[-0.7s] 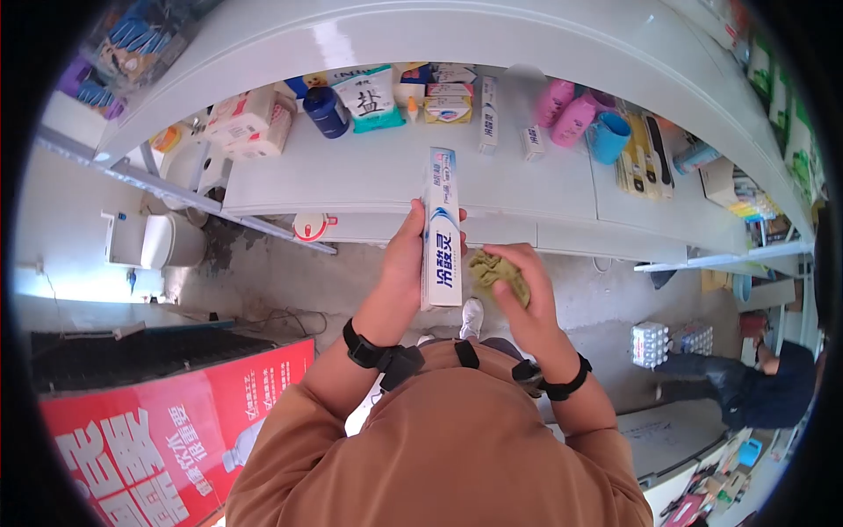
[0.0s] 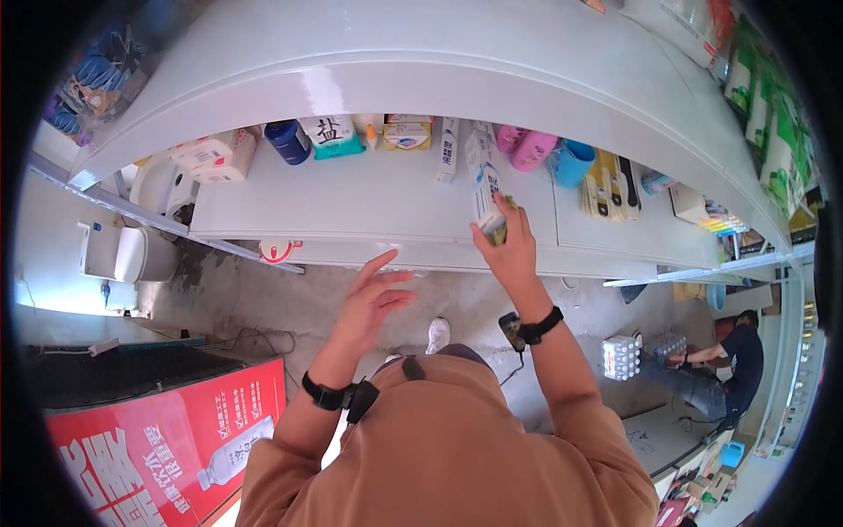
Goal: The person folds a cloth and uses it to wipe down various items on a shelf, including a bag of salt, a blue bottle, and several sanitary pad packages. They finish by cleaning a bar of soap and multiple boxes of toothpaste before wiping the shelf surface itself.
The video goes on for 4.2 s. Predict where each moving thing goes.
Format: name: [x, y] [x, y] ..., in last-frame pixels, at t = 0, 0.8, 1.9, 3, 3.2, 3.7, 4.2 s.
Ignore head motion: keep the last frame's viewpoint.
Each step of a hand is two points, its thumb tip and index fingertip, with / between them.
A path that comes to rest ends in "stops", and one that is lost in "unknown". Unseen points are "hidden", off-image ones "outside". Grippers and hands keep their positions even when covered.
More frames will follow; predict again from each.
white and blue toothpaste box: [483, 187] [461, 149] stops
white and blue toothpaste box: [491, 168] [501, 169] [393, 330] [351, 337] [415, 318] [579, 229] [584, 241]
olive green cloth: [501, 224] [496, 191] [437, 349] [422, 340] [469, 329] [540, 232] [568, 219]
left hand: [391, 280]/[395, 254] [383, 274]/[392, 266] [445, 304]/[468, 292] [396, 308]/[421, 269] [436, 299]/[461, 257] [532, 226]/[521, 182] [544, 238]/[541, 213]
right hand: [475, 229]/[498, 194] [486, 192]/[499, 176] [392, 385]/[404, 331] [416, 355]/[437, 308] [480, 321]/[473, 289] [524, 259]/[523, 214] [560, 233]/[561, 184]

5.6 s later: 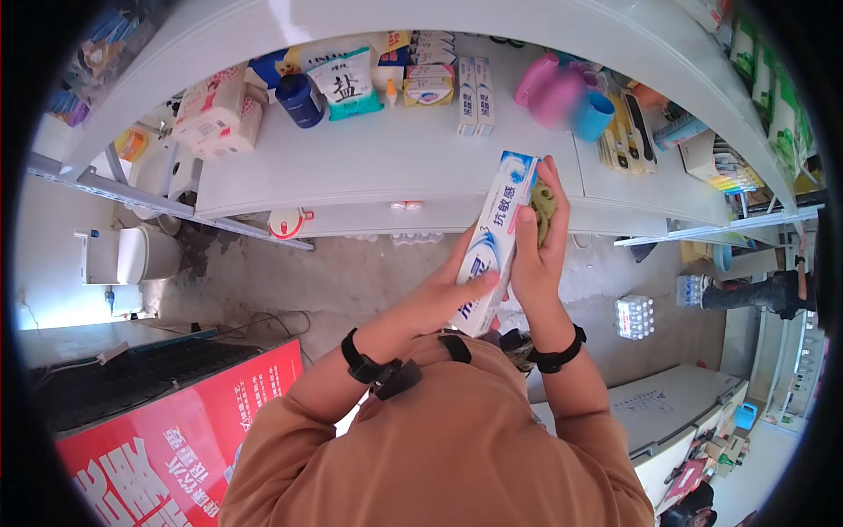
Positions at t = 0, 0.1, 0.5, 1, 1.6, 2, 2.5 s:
white and blue toothpaste box: [494, 240] [480, 233] [515, 283] [527, 295] [520, 197] [537, 159] [509, 127]
olive green cloth: [541, 211] [496, 226] [555, 247] [602, 264] [558, 257] [557, 203] [523, 157]
left hand: [499, 274]/[488, 224] [468, 245]/[463, 210] [502, 289]/[508, 255] [499, 286]/[529, 280] [503, 203]/[512, 191] [531, 180]/[521, 161] [461, 172]/[455, 145]
right hand: [521, 211]/[537, 172] [494, 236]/[494, 195] [538, 267]/[539, 226] [591, 269]/[605, 240] [536, 271]/[543, 233] [534, 218]/[553, 164] [510, 145]/[518, 130]

